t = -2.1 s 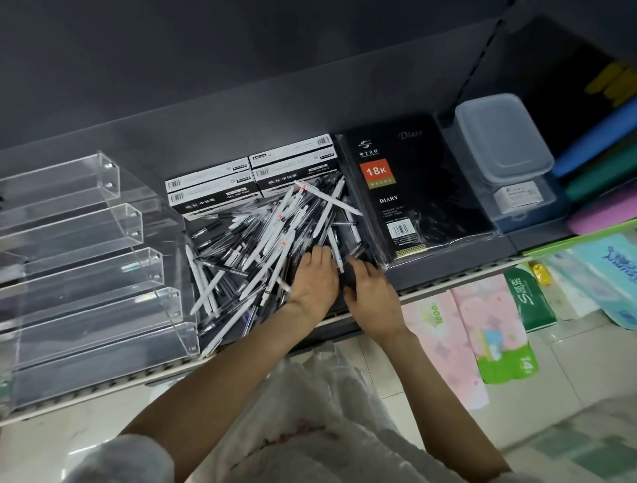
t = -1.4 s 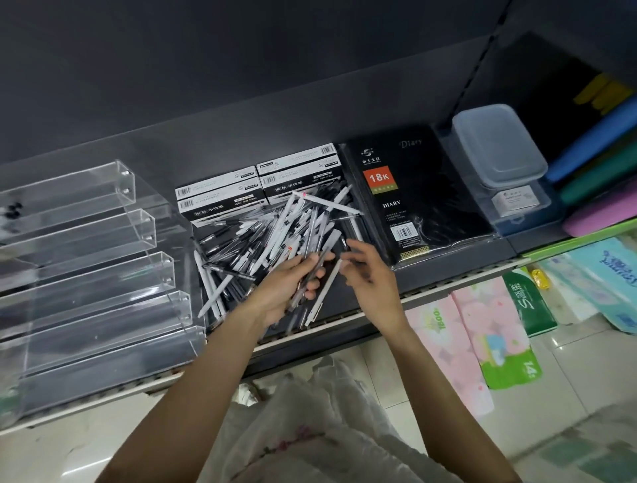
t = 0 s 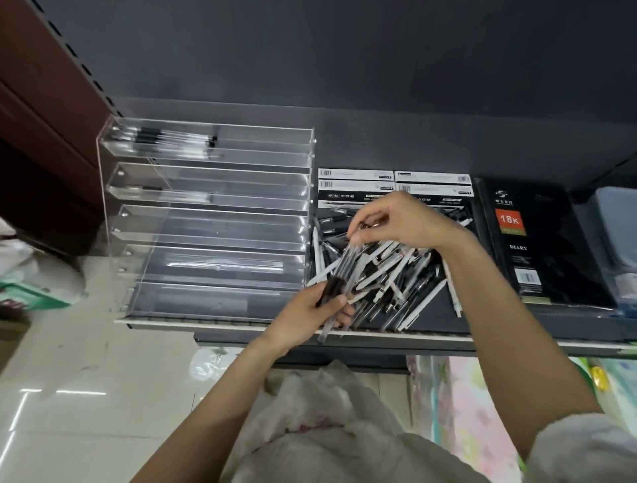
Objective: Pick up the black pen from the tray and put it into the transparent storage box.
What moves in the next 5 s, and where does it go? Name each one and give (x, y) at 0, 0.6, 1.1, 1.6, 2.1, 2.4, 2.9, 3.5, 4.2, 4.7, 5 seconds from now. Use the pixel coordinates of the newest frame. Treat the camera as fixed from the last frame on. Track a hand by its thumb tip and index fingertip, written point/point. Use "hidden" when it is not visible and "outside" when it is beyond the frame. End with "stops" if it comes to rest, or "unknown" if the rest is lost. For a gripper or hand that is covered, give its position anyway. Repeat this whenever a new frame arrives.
black gel pen: (340, 279) (318, 240) (231, 255) (142, 178) (165, 188) (156, 185) hidden hidden hidden hidden hidden
black gel pen: (337, 283) (312, 246) (224, 258) (94, 239) (91, 228) (93, 221) (148, 171) (165, 182) (133, 172) hidden hidden
clear pen with frosted cap: (335, 294) (309, 255) (229, 267) (108, 246) (106, 235) (107, 229) (140, 218) (140, 228) (171, 205) (257, 140) (254, 157)
left hand: (344, 296)/(353, 298) (318, 257)/(317, 250) (232, 259)/(230, 270) (96, 233)/(102, 231) (96, 223)/(103, 219) (101, 215)/(98, 217) (125, 206)/(139, 195) (126, 216)/(129, 207) (169, 199)/(166, 191) (188, 164)/(190, 141) (193, 172)/(191, 142)
right hand: (348, 243)/(346, 237) (353, 258)/(357, 249) (268, 274)/(267, 266) (181, 195)/(177, 187) (189, 185)/(189, 184) (177, 178)/(179, 177) (189, 181)/(183, 172) (224, 186)/(203, 188) (190, 216)/(186, 204) (283, 136)/(280, 134) (281, 147)/(274, 150)

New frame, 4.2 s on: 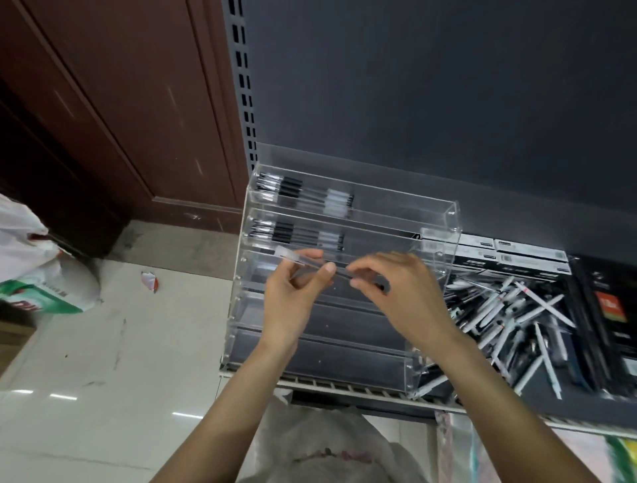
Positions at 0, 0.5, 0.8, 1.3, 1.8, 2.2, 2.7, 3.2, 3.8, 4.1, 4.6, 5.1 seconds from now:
clear pen with frosted cap: (324, 268) (400, 205) (392, 220) stops
black gel pen: hidden hidden hidden hidden hidden hidden hidden hidden hidden (533, 276) (572, 303) (591, 322)
left hand: (332, 265)/(325, 255) (342, 226)/(335, 199) (334, 230)/(336, 200) (347, 232)/(357, 206) (472, 359)/(480, 336) (509, 350)/(482, 309) (530, 342)/(506, 309) (526, 313)/(514, 285) (525, 308)/(515, 307) (527, 291)/(505, 304) (561, 322)/(559, 330) (580, 353)/(581, 357)
right hand: (348, 284)/(346, 271) (434, 208)/(427, 204) (427, 217)/(417, 218) (464, 218)/(443, 213) (525, 389)/(524, 368) (510, 383)/(514, 344) (522, 381)/(520, 348) (548, 358)/(538, 334) (546, 349)/(538, 327) (550, 345)/(542, 324) (578, 303)/(562, 304) (575, 315)/(566, 321)

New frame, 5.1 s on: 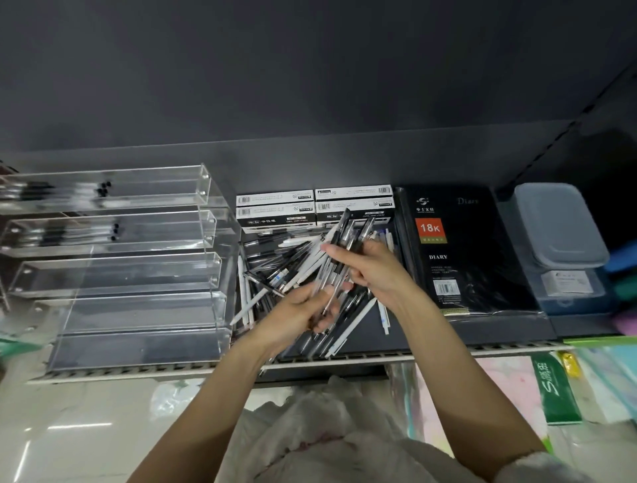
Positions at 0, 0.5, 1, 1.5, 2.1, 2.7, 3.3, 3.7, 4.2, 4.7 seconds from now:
black gel pen: (336, 254) (300, 275) (105, 283) outside (40, 230) (66, 230) (3, 236) hidden hidden hidden
black gel pen: hidden (297, 281) (106, 292) outside outside outside outside (55, 224) (60, 229) (6, 230)
black gel pen: hidden (294, 285) (108, 300) outside outside outside outside outside stops
black gel pen: hidden (290, 290) (108, 309) outside outside outside outside outside outside outside
left hand: (335, 288)/(350, 290) (312, 296)/(317, 283) (142, 283)/(153, 284) outside/(18, 288) outside/(5, 278) (3, 277)/(9, 276) (1, 264)/outside (1, 266)/outside (1, 268)/(12, 265) (7, 263)/(11, 268)
right hand: (324, 251)/(331, 259) (271, 289)/(295, 273) (201, 277)/(182, 271) (5, 301)/(27, 288) (85, 234)/(84, 229) (111, 234)/(113, 231) (20, 273)/(15, 267) (93, 220)/(94, 215) (93, 228)/(101, 227) (14, 260)/(24, 249)

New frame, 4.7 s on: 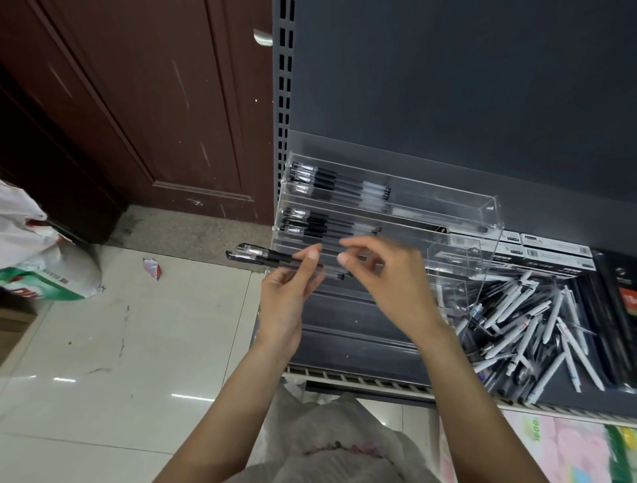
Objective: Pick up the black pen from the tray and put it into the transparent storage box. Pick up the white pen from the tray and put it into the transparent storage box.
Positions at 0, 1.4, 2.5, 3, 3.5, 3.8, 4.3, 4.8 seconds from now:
black gel pen: (294, 261) (332, 222) hidden hidden hidden hidden hidden hidden
black gel pen: (285, 266) (290, 270) (333, 223) (334, 223) hidden hidden hidden hidden
left hand: (314, 253)/(323, 260) (317, 260)/(321, 252) (298, 240)/(304, 225) (308, 244)/(318, 227) (505, 390)/(516, 373) (536, 373)/(521, 335) (567, 385)/(546, 335) (542, 358)/(511, 322)
right hand: (340, 255)/(340, 243) (358, 229)/(355, 224) (378, 245)/(370, 239) (390, 239)/(377, 227) (553, 386)/(543, 364) (575, 402)/(570, 378) (564, 378)/(576, 347) (560, 368)/(562, 339)

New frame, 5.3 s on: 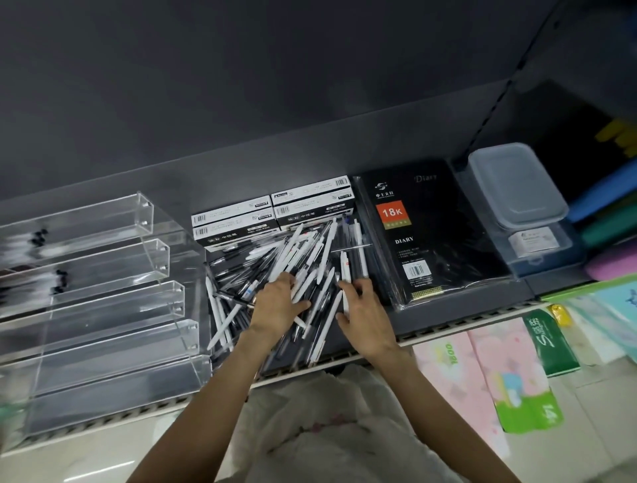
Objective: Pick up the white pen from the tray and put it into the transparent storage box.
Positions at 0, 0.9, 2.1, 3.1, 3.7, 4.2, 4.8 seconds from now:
white pen with orange mark: hidden (278, 248) (285, 314) (227, 293) (169, 302) (256, 328) (221, 333)
white pen: hidden (271, 252) (275, 317) (230, 316) (168, 320) (241, 334) (211, 344)
black gel pen: hidden hidden hidden (248, 330) (250, 317) (243, 312) (208, 325)
black gel pen: hidden hidden hidden (231, 313) (158, 309) (235, 312) (204, 333)
left hand: (308, 297)/(289, 276) (293, 234)/(296, 231) (289, 292)/(301, 278) (224, 288)/(227, 264) (164, 294)/(151, 276) (239, 299)/(256, 288) (210, 315)/(213, 294)
right hand: (340, 310)/(340, 278) (339, 280)/(344, 251) (270, 279)/(261, 261) (259, 314)/(262, 316) (296, 317)/(290, 307) (222, 285)/(217, 267) (225, 317)/(233, 307)

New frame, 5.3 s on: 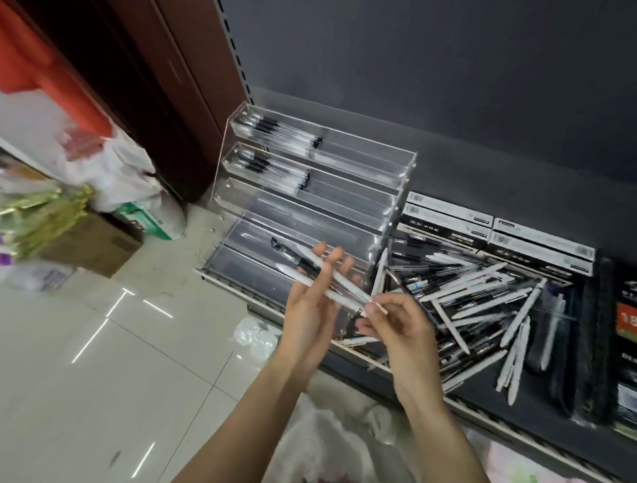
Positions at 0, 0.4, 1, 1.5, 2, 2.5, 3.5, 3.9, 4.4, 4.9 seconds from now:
white pen with orange mark: (340, 279) (262, 228) (256, 211) (295, 180) (331, 199) (325, 197) (310, 193) (310, 193) (310, 193) hidden
white pen: (318, 289) (244, 242) (249, 216) (268, 206) (251, 203) (262, 202) (347, 206) (316, 188) (316, 188) hidden
black gel pen: (317, 274) (247, 226) (243, 217) (260, 206) (243, 204) (254, 204) (242, 211) (248, 202) (246, 203) (245, 179)
black gel pen: (314, 278) (243, 230) (237, 222) (254, 209) (236, 208) (247, 209) (235, 215) (244, 208) (241, 207) (206, 215)
left hand: (332, 264)/(333, 246) (252, 217)/(259, 199) (260, 215)/(263, 194) (273, 200)/(282, 177) (255, 194)/(262, 173) (267, 196)/(274, 173) (244, 197)/(251, 195) (254, 187)/(273, 181) (247, 189)/(274, 185) (215, 197)/(221, 201)
right hand: (367, 305)/(371, 303) (287, 254)/(290, 251) (279, 243)/(281, 248) (319, 210)/(318, 200) (353, 199)/(350, 202) (278, 196)/(283, 193) (381, 200)/(378, 209) (263, 215)/(267, 211) (255, 224)/(252, 217) (264, 185)/(264, 181)

